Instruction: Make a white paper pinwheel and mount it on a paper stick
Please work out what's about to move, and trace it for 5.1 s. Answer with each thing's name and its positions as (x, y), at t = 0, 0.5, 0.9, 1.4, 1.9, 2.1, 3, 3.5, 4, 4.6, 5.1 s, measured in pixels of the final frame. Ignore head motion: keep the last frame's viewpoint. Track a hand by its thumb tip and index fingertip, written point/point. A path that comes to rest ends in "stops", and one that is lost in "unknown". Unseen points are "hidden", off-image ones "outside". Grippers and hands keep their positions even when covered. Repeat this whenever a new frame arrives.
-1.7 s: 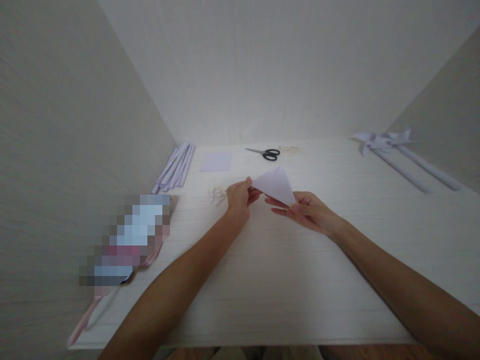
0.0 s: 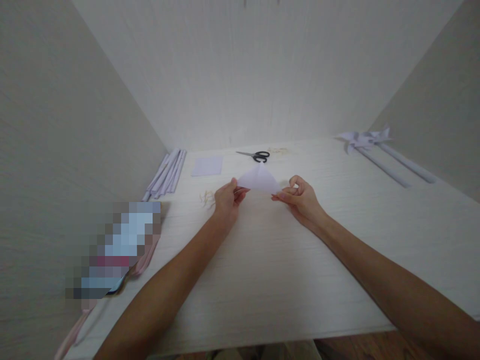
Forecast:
folded white paper: (259, 179) (258, 178) (248, 176) (265, 179) (271, 183) (284, 179) (272, 188) (259, 182) (268, 186) (281, 179) (270, 183)
left hand: (236, 179)/(239, 182) (260, 182)/(261, 184) (255, 181)/(257, 187) (267, 187)/(267, 196) (273, 190)/(273, 200) (249, 181)/(249, 191) (274, 194)/(273, 213) (261, 187)/(260, 204) (274, 195)/(270, 213) (259, 190)/(253, 203) (276, 193)/(268, 211)
right hand: (279, 194)/(292, 189) (279, 190)/(291, 184) (275, 194)/(286, 187) (268, 206)/(276, 203) (274, 192)/(279, 203) (288, 185)/(297, 197) (278, 189)/(292, 207) (287, 181)/(296, 200) (275, 189)/(288, 209) (290, 180)/(306, 201) (277, 187)/(293, 208)

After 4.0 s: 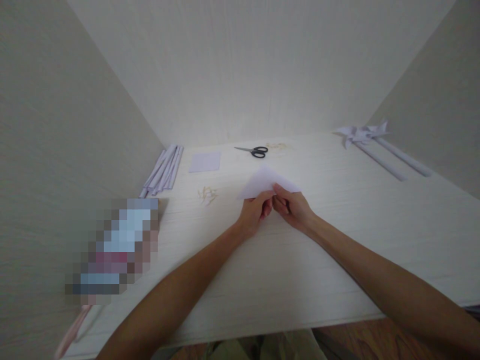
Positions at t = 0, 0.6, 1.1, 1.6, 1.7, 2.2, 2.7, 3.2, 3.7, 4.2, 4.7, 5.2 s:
folded white paper: (267, 181) (280, 174) (269, 178) (265, 181) (261, 180) (264, 181) (301, 163) (276, 195) (264, 186) (258, 186) (256, 184) (247, 178)
black-handled scissors: (253, 151) (253, 151) (253, 151) (253, 151) (253, 151) (253, 151) (253, 151) (253, 151) (253, 151) (253, 151) (251, 152) (272, 154)
left hand: (272, 190)/(269, 208) (257, 185)/(252, 199) (274, 188)/(267, 206) unknown
right hand: (274, 184)/(287, 204) (289, 175)/(304, 195) (276, 182)/(291, 203) (285, 175)/(300, 195) (300, 166)/(312, 189) (273, 184)/(285, 204) (306, 168)/(315, 188) (282, 192)/(294, 198) (281, 178)/(289, 190) (264, 148)/(265, 151) (259, 154)/(261, 154) (270, 164)/(272, 168)

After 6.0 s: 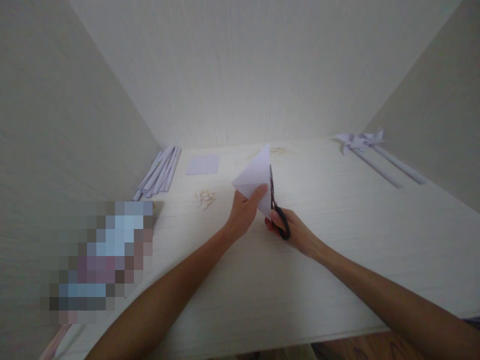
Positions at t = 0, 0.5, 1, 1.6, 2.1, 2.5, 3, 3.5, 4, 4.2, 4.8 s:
left hand: (266, 185)/(265, 190) (265, 184)/(263, 193) (265, 183)/(264, 192) (266, 184)/(263, 191) (262, 187)/(256, 196) (262, 187)/(256, 197) (261, 188)/(255, 197) (260, 188)/(254, 196) (257, 188)/(256, 192) stops

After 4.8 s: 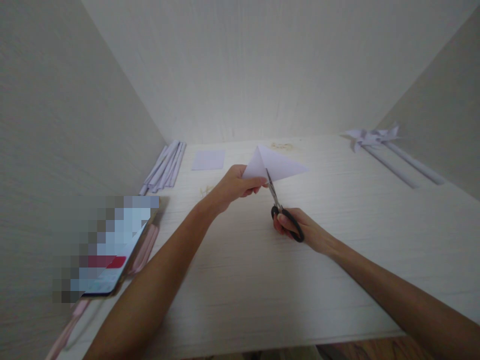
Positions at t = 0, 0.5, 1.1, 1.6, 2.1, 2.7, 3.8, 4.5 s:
folded white paper: (267, 166) (268, 167) (268, 167) (267, 167) (268, 167) (268, 167) (255, 171) (253, 171)
black-handled scissors: (277, 203) (277, 203) (277, 202) (277, 202) (277, 202) (277, 203) (287, 199) (289, 184)
right hand: (277, 215)/(283, 233) (276, 214)/(282, 233) (276, 215)/(283, 234) (275, 215)/(284, 233) (275, 215)/(284, 233) (275, 215)/(283, 232) (280, 205)/(280, 226) (285, 192)/(286, 205)

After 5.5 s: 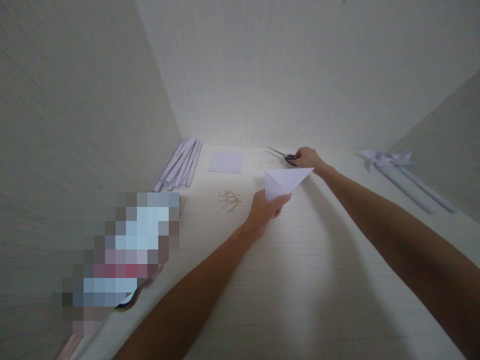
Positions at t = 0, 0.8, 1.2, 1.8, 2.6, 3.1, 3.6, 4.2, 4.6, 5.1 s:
folded white paper: (282, 181) (278, 178) (279, 177) (278, 177) (279, 179) (287, 184) (298, 191) (294, 189) stops
left hand: (291, 195)/(282, 203) (285, 191)/(287, 194) (285, 191)/(288, 193) (288, 189)/(285, 195) (289, 192)/(286, 197) (295, 197)/(291, 208) (301, 200)/(300, 217) (298, 196)/(296, 214) stops
right hand: (289, 161)/(294, 162) (288, 164)/(291, 157) (290, 164)/(291, 162) (289, 166)/(292, 162) (300, 199)/(300, 198) (302, 201)/(300, 199) (302, 200)/(304, 210) (305, 200)/(302, 208) stops

